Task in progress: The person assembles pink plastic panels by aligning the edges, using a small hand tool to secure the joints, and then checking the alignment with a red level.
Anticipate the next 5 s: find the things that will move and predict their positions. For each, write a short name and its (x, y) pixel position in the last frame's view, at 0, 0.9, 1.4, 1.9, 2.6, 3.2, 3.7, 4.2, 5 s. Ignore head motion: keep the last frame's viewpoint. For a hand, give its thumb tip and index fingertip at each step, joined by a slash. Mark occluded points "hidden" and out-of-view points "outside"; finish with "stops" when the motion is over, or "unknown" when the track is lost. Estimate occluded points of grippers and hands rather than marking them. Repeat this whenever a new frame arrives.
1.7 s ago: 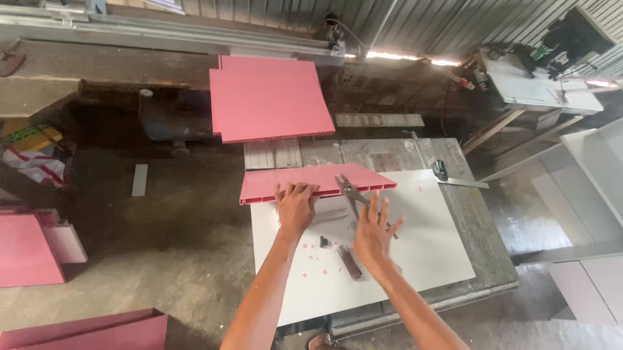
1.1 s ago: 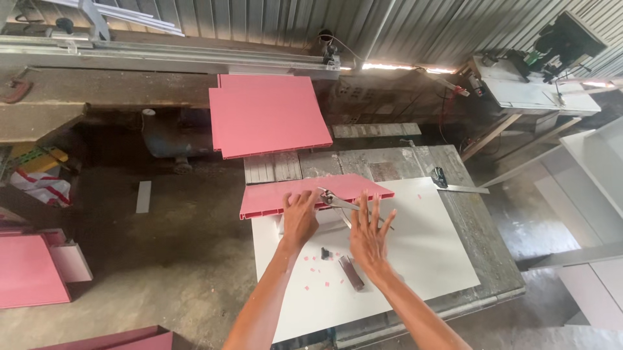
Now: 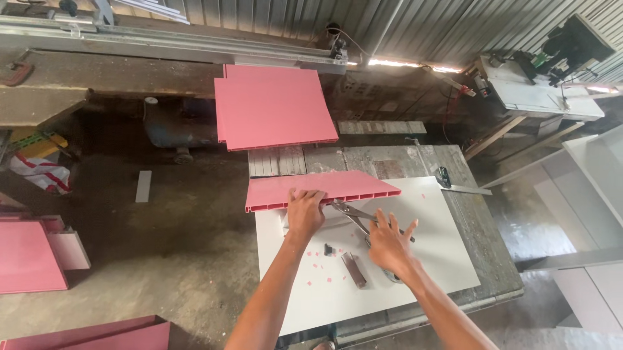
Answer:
metal pliers: (355, 216) (333, 204) (347, 205) (353, 202) (370, 242) (318, 279) stops
silver utility knife: (391, 275) (391, 275) (391, 275) (391, 275) (391, 275) (391, 275) (375, 246) (382, 251) (396, 209)
right hand: (377, 245)/(372, 223) (347, 219)/(351, 224) (351, 219)/(371, 214) (363, 215)/(383, 215) (374, 256)/(396, 258) (313, 299)/(328, 292) (371, 259)/(382, 250) (374, 229)/(367, 230) (343, 194)/(340, 191)

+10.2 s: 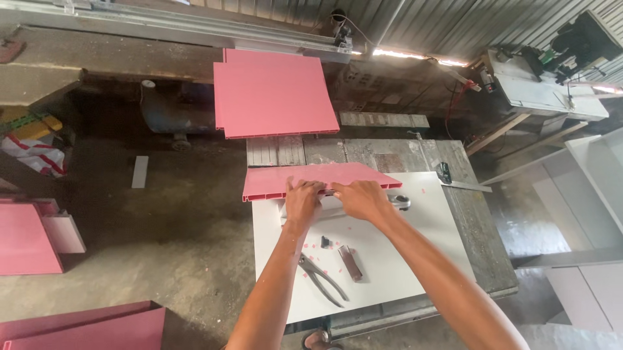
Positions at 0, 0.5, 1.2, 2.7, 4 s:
silver utility knife: (393, 200) (389, 199) (393, 200) (392, 204) (384, 271)
right hand: (338, 195)/(336, 193) (338, 191)/(337, 192) (344, 191)/(338, 189) (343, 195)/(338, 188) (354, 258)/(358, 248)

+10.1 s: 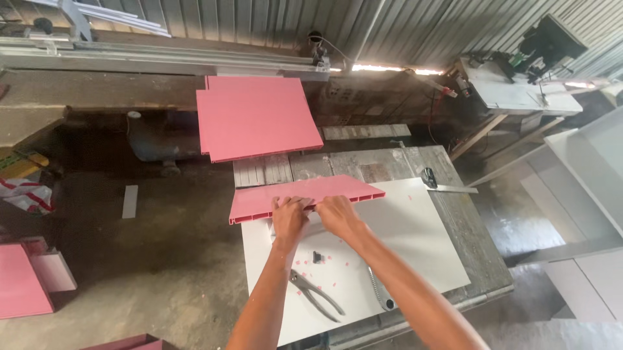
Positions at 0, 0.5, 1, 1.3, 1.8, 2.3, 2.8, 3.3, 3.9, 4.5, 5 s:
right hand: (327, 209)/(328, 218) (323, 207)/(324, 214) (323, 205)/(323, 215) (323, 208)/(323, 216) (333, 209)/(335, 209) (321, 213)/(319, 214) (319, 211)/(318, 210) stops

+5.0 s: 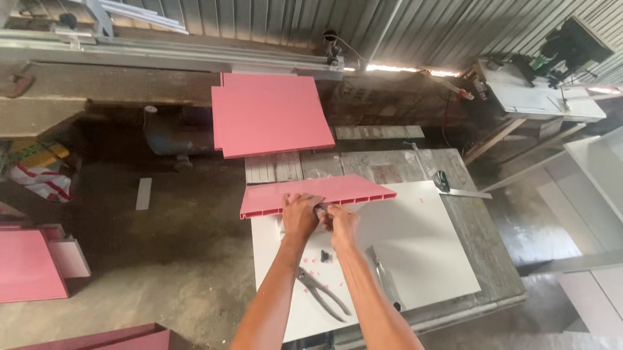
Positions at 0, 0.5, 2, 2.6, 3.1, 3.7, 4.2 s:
reddish-brown sanding block: (321, 212) (321, 208) (349, 266) stops
small black plastic fitting: (325, 256) (325, 256) hidden (344, 218) (328, 210) (325, 206) (324, 206)
right hand: (328, 208)/(326, 206) (326, 208)/(325, 207) (317, 256)/(321, 254) (348, 215)/(342, 214) (326, 206)/(326, 209) (331, 203)/(329, 203) (329, 204)/(332, 202)

